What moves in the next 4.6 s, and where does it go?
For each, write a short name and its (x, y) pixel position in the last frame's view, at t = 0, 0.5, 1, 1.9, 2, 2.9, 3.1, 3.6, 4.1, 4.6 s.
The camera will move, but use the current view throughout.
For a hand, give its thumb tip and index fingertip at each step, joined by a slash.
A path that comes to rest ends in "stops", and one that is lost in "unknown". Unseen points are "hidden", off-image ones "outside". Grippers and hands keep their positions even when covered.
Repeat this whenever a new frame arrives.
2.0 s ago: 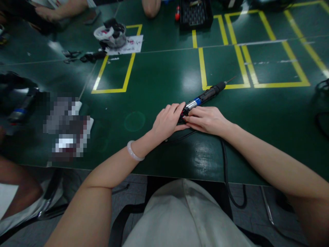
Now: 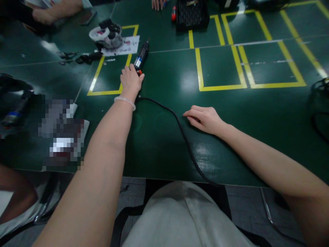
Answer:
black and blue corded electric screwdriver: (139, 62) (148, 71) (181, 98) (192, 104) (192, 104) (192, 105) (189, 102) (151, 73) (124, 66) (124, 65)
left hand: (144, 71)/(132, 68) (146, 79)/(142, 77) (175, 110)/(173, 99) (185, 126)/(182, 105) (186, 126)/(181, 105) (182, 118)/(181, 105) (180, 114)/(177, 101) (152, 81)/(143, 76) (129, 68)/(116, 68) (132, 67)/(118, 69)
right hand: (189, 118)/(184, 117) (189, 117)/(183, 117) (187, 117)/(182, 109) (185, 113)/(191, 117) (185, 115)/(189, 117) (186, 125)/(181, 121) (187, 123)/(180, 118) (187, 121)/(182, 117) (189, 119)/(183, 115) (189, 119)/(183, 116)

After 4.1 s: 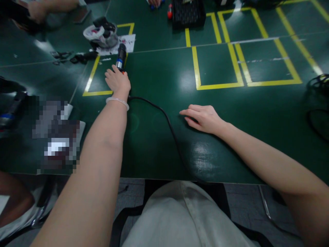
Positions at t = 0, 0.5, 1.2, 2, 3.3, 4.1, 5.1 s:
black and blue corded electric screwdriver: (120, 65) (120, 64) (156, 80) (190, 104) (188, 103) (183, 98) (142, 63)
left hand: (125, 67)/(112, 68) (128, 66)/(113, 68) (153, 90)/(150, 83) (181, 121)/(182, 106) (182, 128)/(179, 103) (175, 112)/(172, 98) (146, 71)/(134, 63)
right hand: (187, 118)/(181, 115) (186, 118)/(180, 116) (185, 116)/(186, 117) (181, 121)/(185, 119) (181, 124)/(182, 124) (186, 120)/(180, 119) (185, 118)/(182, 119)

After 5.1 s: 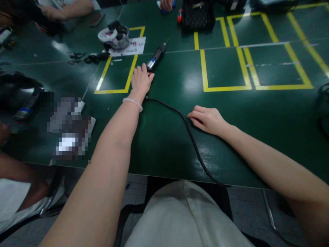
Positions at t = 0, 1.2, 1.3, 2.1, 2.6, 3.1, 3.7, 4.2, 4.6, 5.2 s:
black and blue corded electric screwdriver: (151, 64) (185, 95) (194, 102) (199, 106) (199, 105) (200, 106) (199, 107) (199, 106) (185, 95) (149, 67)
left hand: (155, 72)/(144, 64) (179, 107)/(177, 97) (185, 114)/(184, 102) (191, 126)/(190, 105) (190, 127)/(190, 106) (191, 127)/(190, 106) (191, 125)/(190, 106) (189, 121)/(188, 105) (177, 110)/(176, 95) (157, 73)/(143, 71)
right hand: (192, 119)/(189, 119) (190, 116)/(187, 106) (188, 118)/(186, 112) (188, 112)/(198, 119) (187, 117)/(195, 116) (189, 123)/(191, 123) (192, 125)/(194, 128) (192, 122)/(188, 121) (193, 121)/(188, 119) (193, 120)/(188, 119)

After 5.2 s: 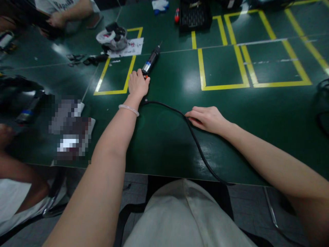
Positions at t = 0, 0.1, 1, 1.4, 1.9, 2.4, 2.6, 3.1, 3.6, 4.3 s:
black and blue corded electric screwdriver: (147, 67) (143, 67) (145, 70) (170, 87) (197, 103) (195, 102) (195, 101) (195, 103) (195, 103) (158, 75)
left hand: (155, 73)/(142, 71) (153, 69)/(137, 71) (143, 73)/(139, 78) (167, 96)/(163, 89) (188, 118)/(188, 104) (188, 122)/(186, 103) (187, 123)/(185, 103) (189, 125)/(185, 103) (185, 117)/(184, 103) (157, 89)/(151, 79)
right hand: (191, 119)/(187, 118) (191, 118)/(187, 118) (190, 118)/(186, 117) (190, 113)/(191, 115) (188, 118)/(192, 117) (188, 111)/(195, 116) (187, 114)/(193, 115) (188, 122)/(189, 121) (191, 120)/(185, 117) (191, 119)/(186, 116)

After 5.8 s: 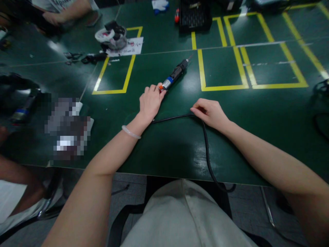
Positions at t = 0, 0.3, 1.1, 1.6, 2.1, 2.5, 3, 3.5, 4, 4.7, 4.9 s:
black and blue corded electric screwdriver: (168, 82) (187, 97) (196, 104) (196, 103) (196, 103) (196, 103) (166, 78) (142, 66) (142, 66) (164, 82) (181, 94)
left hand: (165, 91)/(161, 88) (180, 108)/(179, 98) (189, 123)/(187, 103) (188, 124)/(186, 103) (190, 124)/(185, 103) (186, 117)/(184, 103) (163, 91)/(159, 81) (145, 71)/(136, 69) (144, 68)/(135, 70) (163, 90)/(159, 85) (177, 105)/(174, 95)
right hand: (191, 110)/(195, 114) (190, 113)/(187, 105) (188, 113)/(193, 118) (188, 120)/(190, 119) (191, 123)/(190, 122) (192, 120)/(188, 119) (190, 121)/(189, 121) (192, 119)/(189, 119) (190, 120)/(189, 120) (192, 112)/(188, 114) (189, 113)/(185, 108)

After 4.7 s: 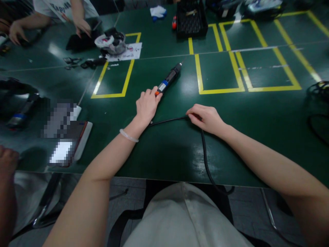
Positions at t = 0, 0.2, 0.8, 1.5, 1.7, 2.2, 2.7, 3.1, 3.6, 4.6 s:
black and blue corded electric screwdriver: (163, 86) (179, 97) (194, 107) (194, 106) (194, 106) (194, 107) (194, 107) (192, 105) (157, 77) (138, 68)
left hand: (162, 93)/(158, 89) (175, 108)/(172, 98) (188, 124)/(185, 108) (183, 123)/(184, 108) (184, 123)/(183, 108) (186, 127)/(184, 107) (187, 126)/(184, 108) (183, 120)/(181, 105) (156, 87)/(150, 81) (136, 73)/(131, 75)
right hand: (190, 116)/(187, 117) (188, 116)/(183, 112) (185, 121)/(186, 119) (186, 113)/(193, 119) (185, 119)/(191, 119) (187, 127)/(187, 128) (190, 126)/(189, 128) (191, 122)/(188, 122) (193, 115)/(192, 117) (191, 116)/(191, 118)

